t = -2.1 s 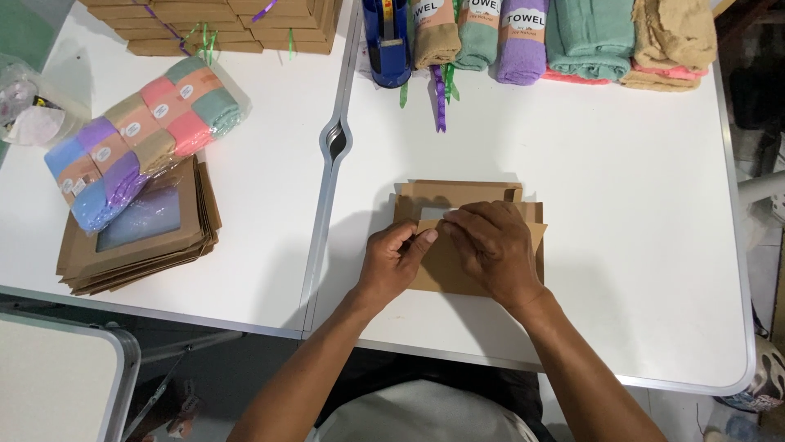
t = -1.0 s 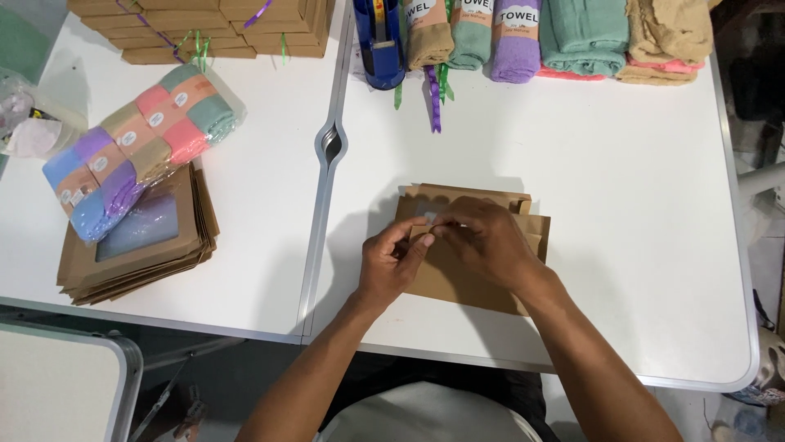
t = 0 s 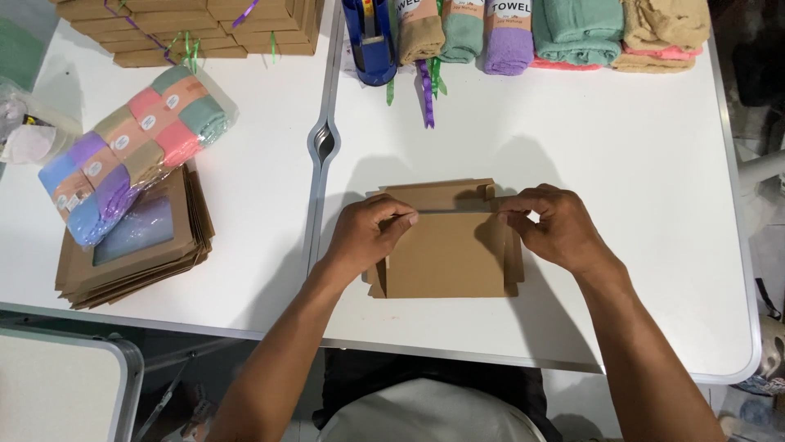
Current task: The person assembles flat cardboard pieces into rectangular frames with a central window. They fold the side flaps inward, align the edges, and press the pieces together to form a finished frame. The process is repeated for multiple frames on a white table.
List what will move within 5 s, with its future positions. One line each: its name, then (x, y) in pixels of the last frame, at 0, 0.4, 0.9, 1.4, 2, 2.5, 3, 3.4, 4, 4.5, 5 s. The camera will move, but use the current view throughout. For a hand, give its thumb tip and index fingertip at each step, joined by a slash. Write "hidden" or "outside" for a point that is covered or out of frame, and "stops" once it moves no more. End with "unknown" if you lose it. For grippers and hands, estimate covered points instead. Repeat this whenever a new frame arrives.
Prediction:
brown cardboard window box: (445, 241) (450, 238) (445, 238) (443, 239) (443, 236) (445, 231) (443, 232) (442, 232) (443, 252) (438, 253) (469, 263)
left hand: (413, 217)/(416, 214) (415, 212)/(405, 210) (409, 289)/(410, 254) (407, 292)/(407, 253) (424, 242)/(428, 213) (426, 243)/(415, 203) (426, 244)/(414, 203) (427, 242)/(409, 197) (425, 251)/(415, 230) (383, 229)/(366, 200) (406, 255)/(376, 254)
right hand: (510, 215)/(496, 208) (508, 213)/(505, 201) (424, 285)/(453, 276) (486, 286)/(520, 274) (433, 235)/(437, 219) (437, 225)/(478, 188) (437, 224)/(480, 183) (443, 232)/(492, 181) (509, 255)/(504, 235) (556, 283)/(509, 256) (437, 273)/(455, 233)

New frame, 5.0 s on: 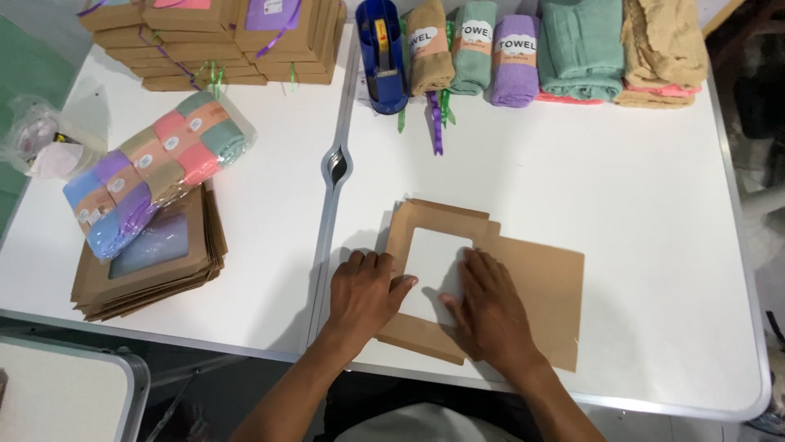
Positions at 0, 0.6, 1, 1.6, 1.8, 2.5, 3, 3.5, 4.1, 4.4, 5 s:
left hand: (413, 277)/(384, 276) (419, 240)/(416, 219) (419, 233)/(415, 201) (418, 229)/(418, 206) (419, 229)/(422, 211) (408, 227)/(398, 204) (402, 222)/(410, 215) (410, 223)/(410, 213) (402, 227)/(404, 217) (402, 220)/(405, 216) (392, 219)/(397, 210)
right hand: (444, 296)/(463, 257) (467, 242)/(477, 227) (466, 241)/(480, 217) (480, 227)/(474, 221) (475, 234)/(465, 221) (444, 215)/(440, 203) (447, 209)/(438, 207) (447, 211)/(435, 211) (484, 211)/(474, 181) (493, 225)/(487, 216) (483, 225)/(481, 230)

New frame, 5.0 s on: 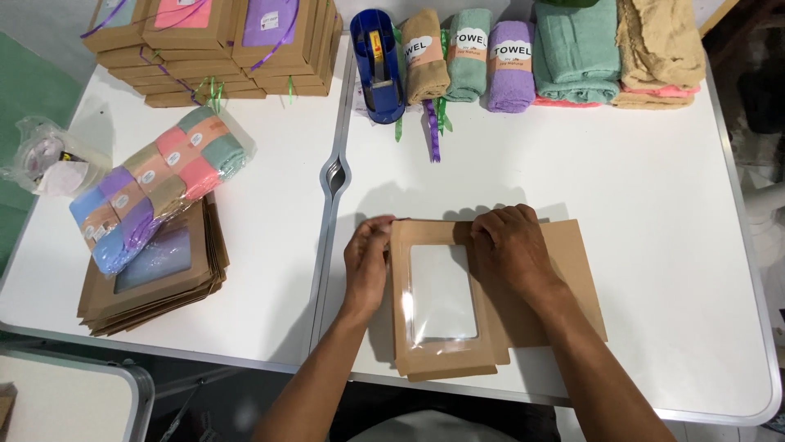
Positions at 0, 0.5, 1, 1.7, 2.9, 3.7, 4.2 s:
brown cardboard window box: (491, 293) (493, 296) (494, 298) (467, 274) (475, 257) (480, 253) (480, 250)
left hand: (389, 228)/(394, 218) (384, 241)/(394, 222) (405, 240)/(412, 232) (361, 231)/(367, 224) (421, 335)/(418, 341) (426, 331)/(419, 333) (441, 345)/(431, 330)
right hand: (481, 231)/(479, 236) (481, 237)/(470, 236) (479, 239)/(472, 220) (577, 265)/(571, 257) (518, 286)/(523, 302) (517, 287)/(521, 304) (515, 281)/(519, 309)

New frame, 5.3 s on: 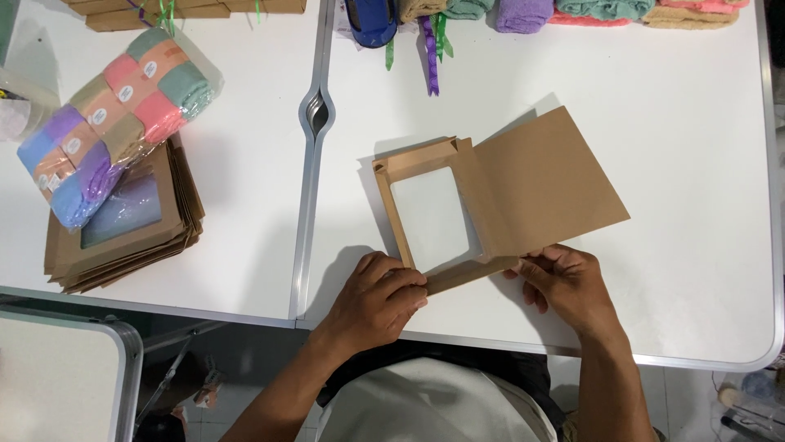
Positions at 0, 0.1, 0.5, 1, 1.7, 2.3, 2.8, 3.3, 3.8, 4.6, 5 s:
brown cardboard window box: (488, 201) (484, 198) (487, 198) (483, 198) (454, 220) (460, 233) (464, 234) (463, 229) (476, 234) (476, 200) (475, 201)
left hand: (424, 293)/(426, 296) (425, 293)/(434, 291) (427, 299)/(429, 301) (440, 296)/(444, 297) (434, 271)/(437, 263) (400, 215)/(412, 165) (405, 206)/(413, 166) (394, 181)/(413, 163) (407, 202)/(410, 188) (416, 191)/(404, 195) (417, 190)/(402, 191)
right hand: (516, 264)/(512, 258) (516, 260)/(512, 258) (516, 261)/(515, 264) (515, 257)/(520, 261) (526, 249)/(529, 245) (546, 226)/(538, 217) (537, 220)/(535, 208) (528, 212)/(526, 198) (526, 216)/(539, 209) (470, 281)/(483, 269) (417, 292)/(412, 280)

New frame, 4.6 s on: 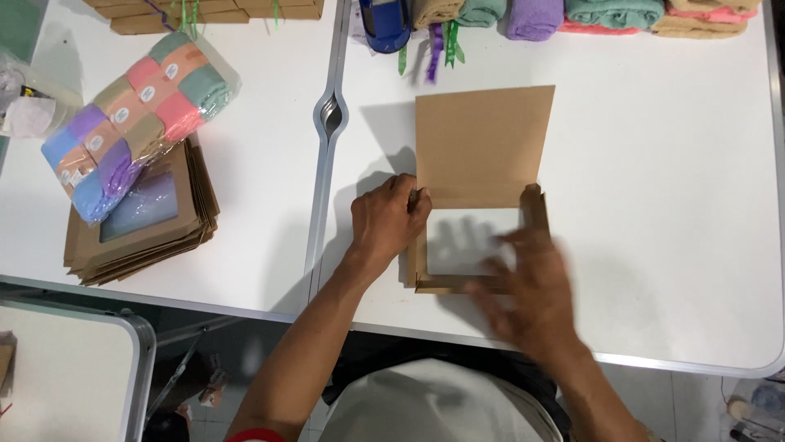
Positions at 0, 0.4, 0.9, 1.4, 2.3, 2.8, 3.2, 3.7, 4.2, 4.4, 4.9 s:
brown cardboard window box: (480, 203) (479, 203) (474, 204) (474, 200) (471, 204) (470, 204) (471, 202) (473, 206) (470, 233) stops
left hand: (421, 193)/(409, 197) (422, 192)/(407, 193) (417, 258)/(423, 227) (422, 287)/(427, 275) (423, 293)/(426, 283) (424, 291)/(427, 284) (429, 267)/(421, 237) (447, 266)/(442, 272) (476, 187)/(497, 150) (491, 185)/(510, 175) (503, 181)/(504, 181)
right hand: (474, 281)/(486, 269) (421, 291)/(416, 279) (432, 287)/(423, 274) (436, 285)/(430, 278) (537, 296)/(543, 272) (536, 280)/(531, 273) (533, 261)/(537, 264) (548, 227)/(552, 227) (560, 225)/(558, 223) stops

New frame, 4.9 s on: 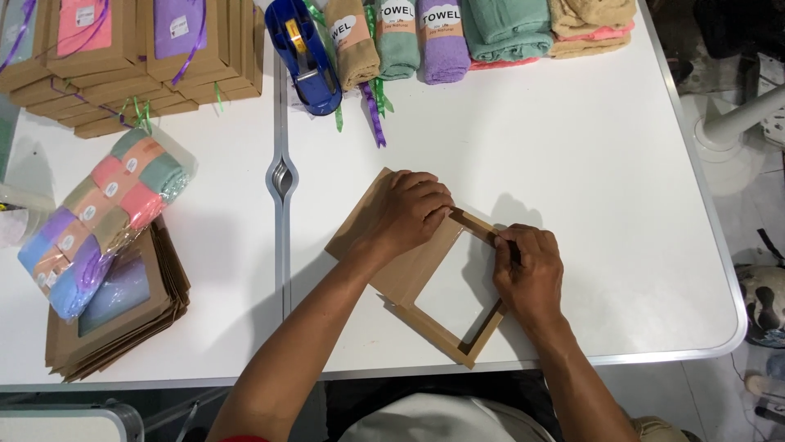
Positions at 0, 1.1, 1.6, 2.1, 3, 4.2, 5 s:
brown cardboard window box: (424, 264) (425, 264) (425, 264) (428, 266) (430, 267) (457, 290) (444, 290)
left hand: (449, 208)/(451, 207) (392, 166)/(373, 163) (379, 160)/(354, 162) (360, 315)/(359, 247) (393, 304)/(392, 311) (444, 224)/(456, 216) (409, 230)/(419, 223)
right hand: (502, 236)/(502, 237) (504, 237)/(502, 239) (505, 238)/(502, 239) (502, 235)/(501, 238) (504, 237)/(502, 238) (480, 254)/(483, 246) (477, 342)/(493, 286)

